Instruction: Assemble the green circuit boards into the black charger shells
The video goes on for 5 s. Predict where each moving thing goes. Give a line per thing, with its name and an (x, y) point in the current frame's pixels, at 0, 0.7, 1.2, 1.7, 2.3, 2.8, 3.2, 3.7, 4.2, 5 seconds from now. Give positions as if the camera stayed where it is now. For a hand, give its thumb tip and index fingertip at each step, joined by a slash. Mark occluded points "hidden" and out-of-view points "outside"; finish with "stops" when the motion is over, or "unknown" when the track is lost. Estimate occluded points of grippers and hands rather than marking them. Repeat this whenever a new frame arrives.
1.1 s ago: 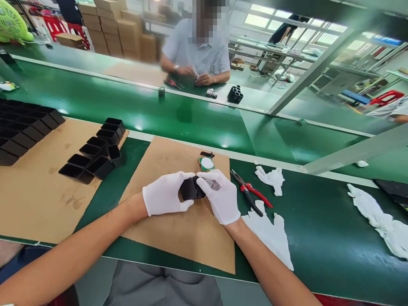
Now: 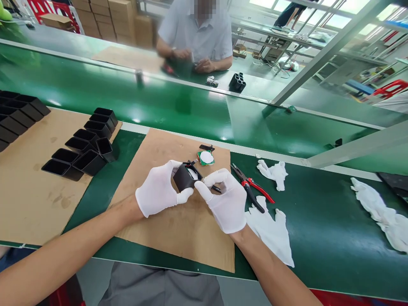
black tweezers: (214, 188) (201, 171) (201, 172) (200, 172) (200, 172) (206, 184) (209, 186) (216, 184) (222, 191) (222, 191)
left hand: (189, 187)/(186, 170) (184, 187)/(185, 166) (184, 187)/(184, 165) (184, 186)/(183, 166) (184, 185)/(181, 167) (198, 190)/(184, 175) (197, 189)/(184, 175) (185, 163)/(184, 167) (193, 186)/(190, 178) (191, 189)/(190, 180)
right hand: (197, 180)/(207, 186) (190, 185)/(190, 174) (190, 185)/(192, 177) (190, 185)/(192, 177) (191, 184)/(193, 178) (195, 183)/(195, 169) (213, 172)/(207, 172) (214, 184)/(212, 185) (220, 188)/(211, 184) (219, 186)/(210, 183)

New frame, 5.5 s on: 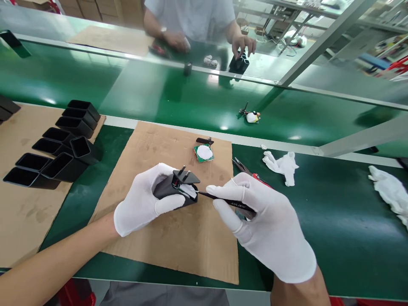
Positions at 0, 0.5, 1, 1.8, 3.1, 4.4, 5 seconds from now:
black tweezers: (226, 201) (229, 197) hidden hidden (196, 171) stops
green circuit board with plug cap: hidden hidden hidden hidden hidden (148, 248) (151, 281)
black charger shell: (64, 167) (64, 167) (64, 167) (64, 167) (64, 167) (64, 167) (98, 187)
left hand: (186, 196)/(184, 182) (185, 194)/(183, 179) (184, 179)/(176, 168) (184, 176)/(176, 168) (165, 151)/(169, 150) (133, 158)/(130, 158) (101, 189)/(99, 195)
right hand: (217, 197)/(206, 193) (221, 190)/(212, 200) (195, 186)/(192, 167) (181, 184)/(185, 164) (226, 110)/(230, 105) (167, 200)/(173, 185) (178, 202)/(176, 193)

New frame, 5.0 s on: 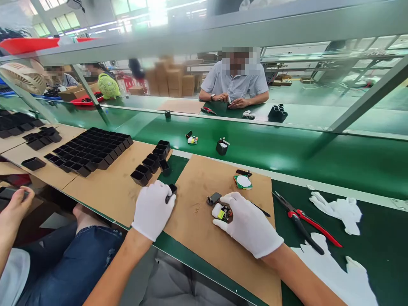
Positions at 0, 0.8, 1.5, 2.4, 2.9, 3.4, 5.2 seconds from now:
green circuit board with plug cap: (221, 212) (233, 191) hidden hidden (235, 208) (231, 207) (247, 213)
black charger shell: (170, 191) (209, 210) (220, 207) (225, 206) (222, 209) (221, 211) (224, 205)
left hand: (171, 193)/(169, 197) (218, 231)/(216, 198) (228, 227)/(225, 202) (230, 225)/(228, 191) (230, 227)/(232, 198) (233, 228)/(233, 202) (232, 223)/(230, 198)
right hand: (220, 218)/(219, 210) (229, 200)/(230, 191) unknown

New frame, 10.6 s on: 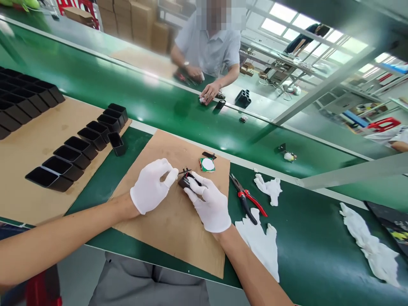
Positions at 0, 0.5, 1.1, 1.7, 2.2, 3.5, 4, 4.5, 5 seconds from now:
green circuit board with plug cap: (187, 178) (189, 181) (191, 180) (193, 197) (189, 185) hidden hidden hidden hidden
black charger shell: (186, 182) (188, 183) (187, 180) (187, 197) (186, 186) (187, 188) (187, 188) (184, 186) (183, 187)
left hand: (175, 167)/(172, 181) (183, 186)/(185, 179) (184, 188)/(186, 177) (192, 207)/(196, 190) (193, 194)/(189, 182) (191, 190)/(181, 191) (186, 180)/(193, 180) (183, 179)/(191, 180) (182, 176)/(193, 174)
right hand: (188, 186)/(185, 181) (187, 187)/(189, 179) (187, 188)/(190, 178) (193, 192)/(191, 171) (193, 185)/(193, 174) (187, 184)/(188, 184) (181, 189)/(187, 184) (188, 187)/(185, 185) (188, 190)/(185, 182)

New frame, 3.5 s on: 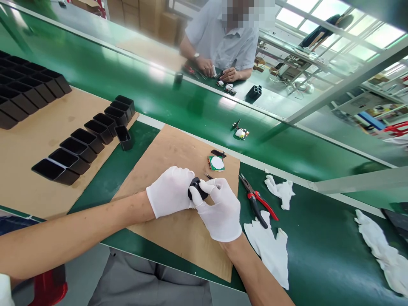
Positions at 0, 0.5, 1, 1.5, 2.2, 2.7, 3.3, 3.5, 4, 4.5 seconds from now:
black charger shell: (196, 190) (197, 189) (193, 187) (192, 188) (189, 198) (186, 203) (216, 215) (217, 215) (198, 225) (200, 224)
left hand: (199, 191)/(189, 191) (196, 181)/(203, 182) (193, 179)/(201, 182) (192, 177)/(203, 175) (181, 152)/(185, 157) (181, 152)/(184, 158) (198, 205)/(202, 180) (199, 245)/(215, 199) (199, 219)/(205, 211) (199, 219)/(206, 211)
right hand: (196, 186)/(197, 185) (190, 189)/(195, 185) (197, 188)/(194, 186) (197, 191)/(194, 183) (190, 205)/(191, 198) (184, 208)/(189, 198) (224, 216)/(211, 205) (219, 212)/(206, 201) (211, 220)/(198, 205) (213, 220)/(200, 205)

